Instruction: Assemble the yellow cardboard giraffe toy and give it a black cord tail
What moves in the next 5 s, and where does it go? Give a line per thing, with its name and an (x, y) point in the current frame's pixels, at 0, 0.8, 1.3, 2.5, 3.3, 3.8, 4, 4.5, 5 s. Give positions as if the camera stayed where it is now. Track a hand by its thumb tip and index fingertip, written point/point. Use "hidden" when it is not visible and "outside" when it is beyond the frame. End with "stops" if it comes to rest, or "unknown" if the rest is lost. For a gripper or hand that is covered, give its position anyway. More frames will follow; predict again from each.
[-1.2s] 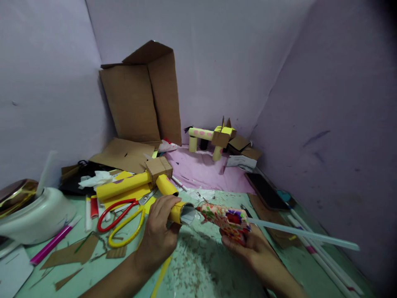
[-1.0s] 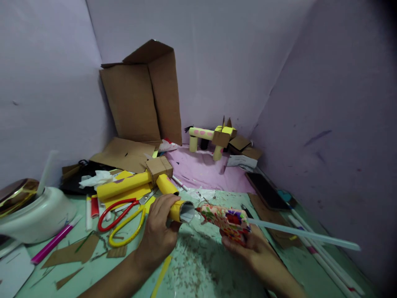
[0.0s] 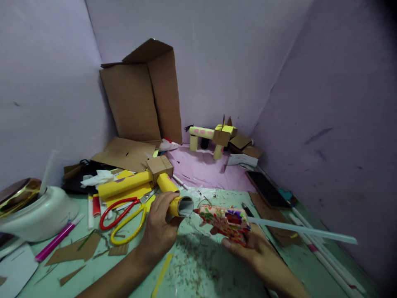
floral hot glue gun: (225, 221) (221, 224) (220, 227) (221, 229) (222, 230) (222, 227) (231, 218) (224, 226) (222, 228)
short yellow cardboard tube: (179, 207) (179, 206) (181, 207) (181, 208) (183, 211) (184, 213) (184, 212) (181, 206) (181, 207)
left hand: (180, 211)/(180, 197) (180, 211)/(179, 196) (183, 212)/(181, 197) (181, 212)/(181, 197) (178, 216)/(185, 202) (176, 218)/(187, 204) (182, 218)/(185, 200) (185, 213)/(181, 198) (184, 212)/(181, 198)
right hand: (219, 239)/(209, 223) (217, 244)/(207, 233) (216, 246)/(208, 241) (214, 247)/(203, 235) (215, 248)/(204, 237) (215, 246)/(208, 244) (222, 235)/(218, 238) (216, 246)/(207, 236) (216, 247)/(207, 241)

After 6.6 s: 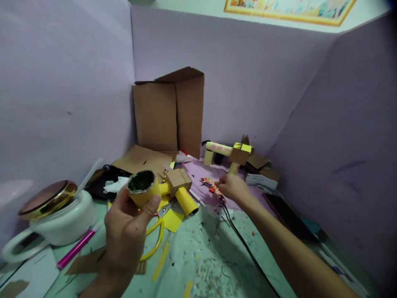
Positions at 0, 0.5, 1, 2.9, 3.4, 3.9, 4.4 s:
short yellow cardboard tube: (144, 190) (142, 186) (160, 196) (192, 234) stops
yellow cardboard giraffe with purple spots: (170, 187) (169, 185) (144, 198) hidden hidden (241, 234) (249, 239)
left hand: (159, 193)/(149, 184) (154, 186)/(149, 179) (170, 195)/(168, 185) (199, 248)/(196, 228) (199, 247)/(196, 227) (200, 245)/(196, 221) (200, 243)/(194, 218)
right hand: (208, 181)/(211, 184) (175, 171)/(180, 178) (174, 178)/(178, 182) unknown

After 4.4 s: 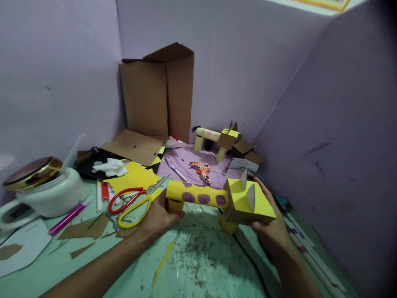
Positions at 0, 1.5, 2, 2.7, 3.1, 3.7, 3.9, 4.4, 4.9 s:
yellow cardboard giraffe with purple spots: (217, 199) (210, 202) (211, 201) (233, 200) stops
right hand: (254, 220)/(255, 180) (225, 229)/(224, 213) unknown

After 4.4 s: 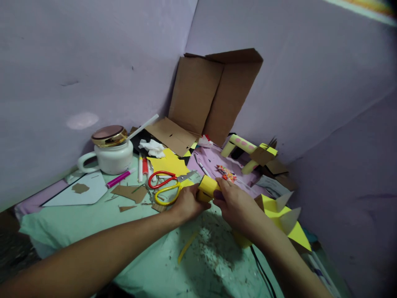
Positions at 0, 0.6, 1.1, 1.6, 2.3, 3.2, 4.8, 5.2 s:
short yellow cardboard tube: (202, 196) (203, 197) (202, 196) (202, 195) (204, 198) (204, 200) (255, 160) (249, 166)
yellow cardboard giraffe with purple spots: (270, 213) (270, 213) (270, 213) (242, 207) (234, 201) (238, 205) (247, 214) (236, 217)
left hand: (209, 205)/(209, 194) (209, 205)/(208, 194) (209, 205)/(208, 193) (208, 204)/(207, 190) (211, 206)/(209, 189) (207, 203)/(207, 188) (256, 195)/(244, 194) (248, 200)/(235, 201)

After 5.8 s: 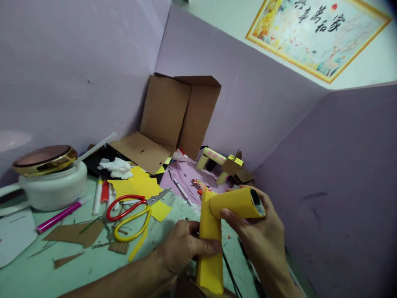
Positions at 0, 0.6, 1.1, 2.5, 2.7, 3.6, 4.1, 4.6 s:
short yellow cardboard tube: (237, 204) (241, 205) (240, 207) (212, 188) (206, 193) (229, 200) (232, 212) (233, 221)
yellow cardboard giraffe with purple spots: (211, 263) (213, 268) (213, 271) (192, 253) (193, 248) (230, 258) (224, 261) (235, 269)
left hand: (221, 248)/(215, 245) (226, 253)/(216, 248) (227, 260)/(218, 250) (205, 238)/(208, 239) (198, 239)/(202, 235) unknown
right hand: (220, 206)/(241, 190) (228, 210)/(241, 194) (228, 212)/(239, 195) (247, 238)/(242, 185) (234, 248)/(235, 188) (247, 239)/(219, 209) (225, 247)/(219, 211) (229, 262)/(228, 220)

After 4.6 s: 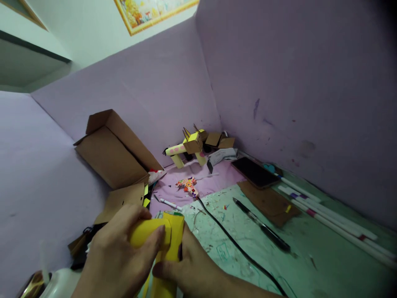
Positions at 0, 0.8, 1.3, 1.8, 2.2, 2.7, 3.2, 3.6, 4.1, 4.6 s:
short yellow cardboard tube: (149, 233) (152, 237) (153, 236) (152, 236) (147, 237) (154, 228) (151, 232) (153, 234) (155, 236) (157, 237)
yellow cardboard giraffe with purple spots: (166, 277) (169, 270) (170, 269) (171, 267) (169, 266) (169, 276) (168, 281) (170, 273) (171, 269) (171, 270)
left hand: (164, 226)/(152, 223) (164, 228)/(154, 227) (164, 226)/(155, 225) (162, 227)/(153, 224) (156, 221)/(152, 223) (166, 219)/(155, 215) (157, 241)/(159, 216) (164, 239)/(157, 224) (164, 239)/(158, 229) (169, 232)/(161, 235)
right hand: (153, 278)/(153, 231) (160, 278)/(157, 236) (160, 279)/(160, 230) (163, 279)/(152, 231) (163, 278)/(156, 236) (165, 273)/(156, 232) (162, 279)/(161, 229) (163, 280)/(162, 230) (163, 280)/(161, 230) (163, 285)/(154, 238)

